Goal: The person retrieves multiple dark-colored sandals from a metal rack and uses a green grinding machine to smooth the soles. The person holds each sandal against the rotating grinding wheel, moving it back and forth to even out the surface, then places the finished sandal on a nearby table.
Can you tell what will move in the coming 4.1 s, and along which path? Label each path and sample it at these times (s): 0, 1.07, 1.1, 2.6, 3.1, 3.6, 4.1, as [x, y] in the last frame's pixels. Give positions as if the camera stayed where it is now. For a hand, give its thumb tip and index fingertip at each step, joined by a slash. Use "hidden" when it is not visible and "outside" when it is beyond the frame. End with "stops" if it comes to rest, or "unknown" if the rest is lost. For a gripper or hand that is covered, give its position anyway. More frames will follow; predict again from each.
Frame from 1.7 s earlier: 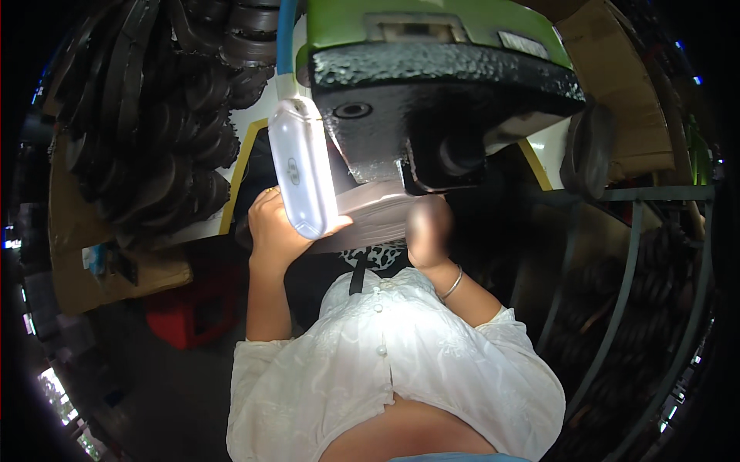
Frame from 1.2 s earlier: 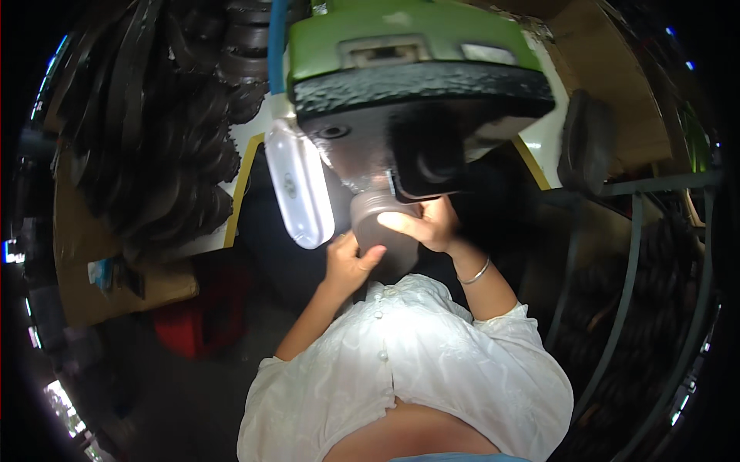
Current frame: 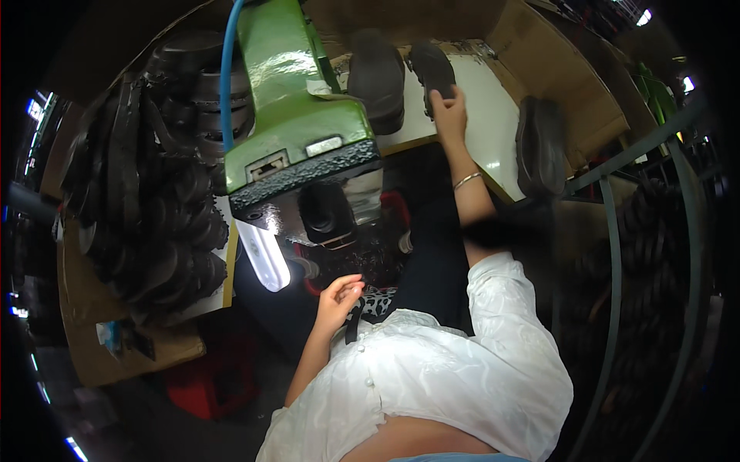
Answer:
dark brown sandal sole: [434, 76] [394, 260] [395, 260] [372, 256] [320, 295] [358, 280] [372, 267]
left hand: [359, 289]/[359, 277] [398, 264]/[386, 240] [398, 262]/[384, 240] [319, 290]/[312, 272] [271, 329]/[268, 314] [355, 316]/[347, 300] [369, 248]/[363, 241]
right hand: [423, 94]/[450, 87] [394, 307]/[379, 266] [387, 312]/[377, 274] [462, 203]/[448, 181] [404, 240]/[380, 221] [354, 258]/[347, 235] [381, 279]/[372, 248]

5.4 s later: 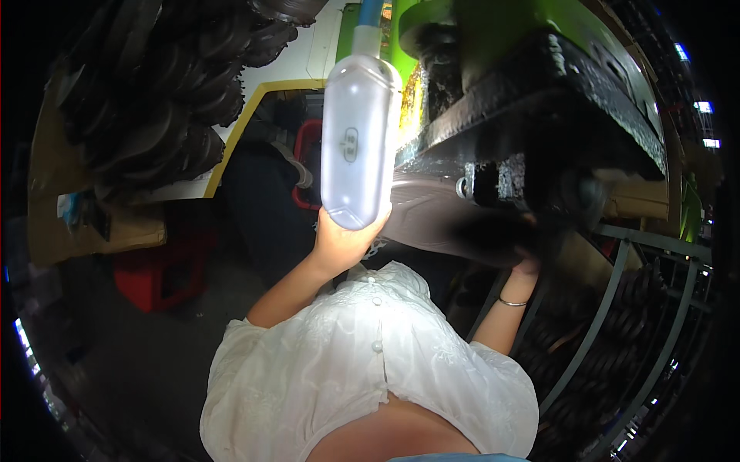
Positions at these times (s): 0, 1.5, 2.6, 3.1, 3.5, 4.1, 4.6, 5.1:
dark brown sandal sole: [445, 222] [342, 210] [373, 204] [398, 217] [433, 209] [480, 218] [453, 228] [478, 214]
left hand: [385, 209]/[379, 182] [252, 231]/[248, 213] [350, 216]/[333, 194] [398, 234]/[390, 216] [391, 226]/[393, 217] [396, 232]/[403, 222] [387, 207]/[385, 207] [389, 224]/[392, 211]
right hand: [520, 247]/[517, 216] [424, 206]/[425, 164] [413, 205]/[418, 177] [386, 206]/[397, 181] [465, 215]/[457, 182] [567, 226]/[544, 194] [513, 264]/[501, 214] [571, 234]/[555, 197]

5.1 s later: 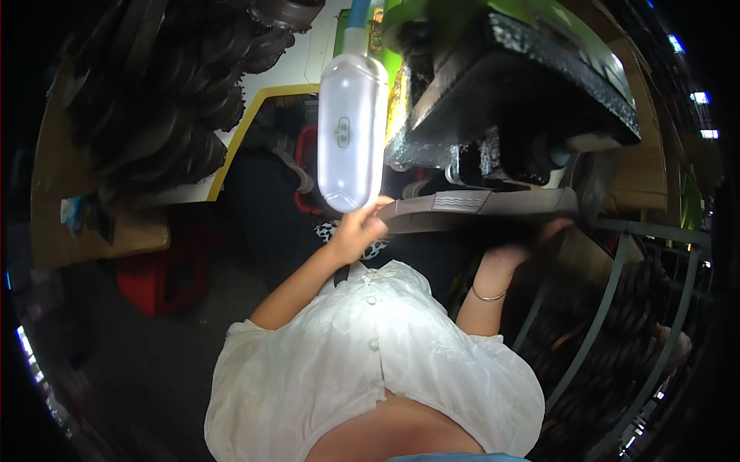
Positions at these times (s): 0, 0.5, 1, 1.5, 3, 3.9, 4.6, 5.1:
dark brown sandal sole: [474, 210] [557, 143] hidden hidden hidden hidden hidden hidden
dark brown sandal sole: hidden hidden outside [142, 112] [416, 218] [443, 210] [370, 211] [353, 215]
dark brown sandal sole: hidden hidden hidden [128, 57] [157, 84] stops
left hand: [387, 223]/[390, 211] [345, 195]/[348, 206] [244, 129]/[231, 117] [160, 149]/[111, 161] [434, 208]/[415, 188] [380, 215]/[380, 202] [274, 231]/[274, 202] [297, 249]/[295, 226]
right hand: [567, 226]/[550, 191] [604, 213]/[610, 208] [481, 132]/[515, 127] [453, 167]/[469, 152] [355, 270]/[347, 255] [546, 222]/[547, 195] [474, 228]/[467, 184] [414, 193]/[420, 144]

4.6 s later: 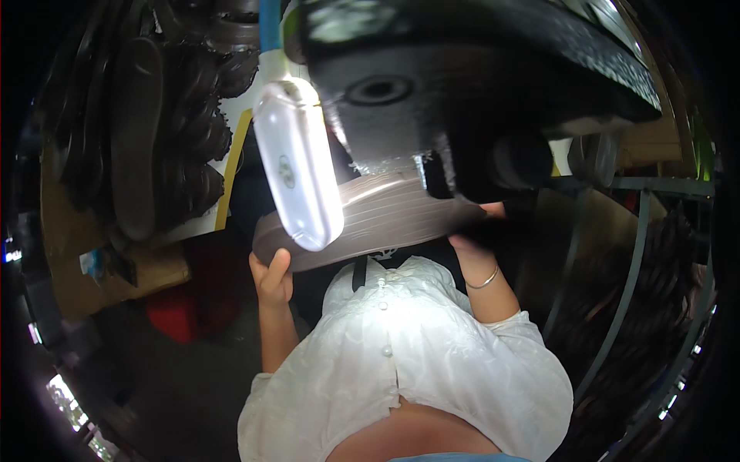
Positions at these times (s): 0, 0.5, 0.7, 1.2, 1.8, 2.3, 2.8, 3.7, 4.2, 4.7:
dark brown sandal sole: [370, 217] [357, 222] [382, 222] [429, 231] [448, 194] [389, 208] [342, 211] [432, 220] [470, 200] [476, 199]
left hand: [282, 251]/[278, 222] [312, 261]/[307, 239] [378, 251]/[370, 229] [389, 198]/[386, 185] [353, 212]/[336, 184] [301, 233]/[285, 211] [259, 241]/[252, 226] [415, 188]/[398, 161] [387, 202]/[374, 181] [379, 200]/[380, 195]
right hand: [484, 215]/[470, 168] [413, 190]/[411, 136] [382, 196]/[375, 127] [473, 264]/[461, 232] [551, 171]/[543, 141] [508, 158]/[486, 116] [401, 202]/[400, 154] [456, 262]/[453, 237] [570, 179]/[566, 147] [541, 209]/[558, 174]

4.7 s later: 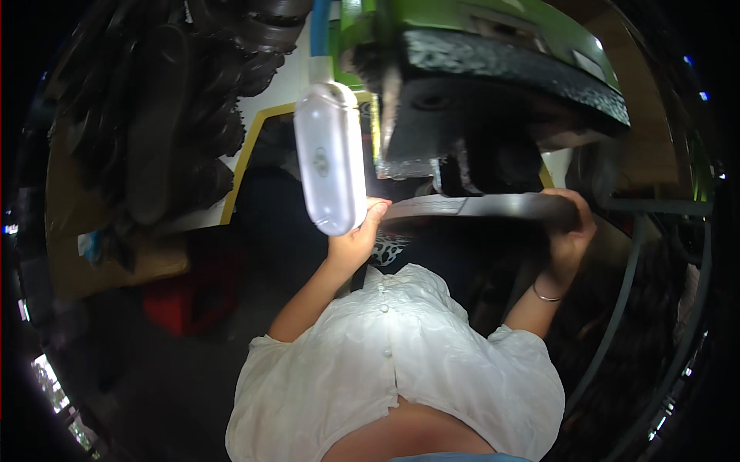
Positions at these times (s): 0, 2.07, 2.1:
left hand: [384, 208]/[385, 203] [412, 239]/[410, 217] [420, 237]/[419, 213]
right hand: [537, 223]/[555, 191] [536, 169]/[541, 150] [539, 168]/[548, 148]

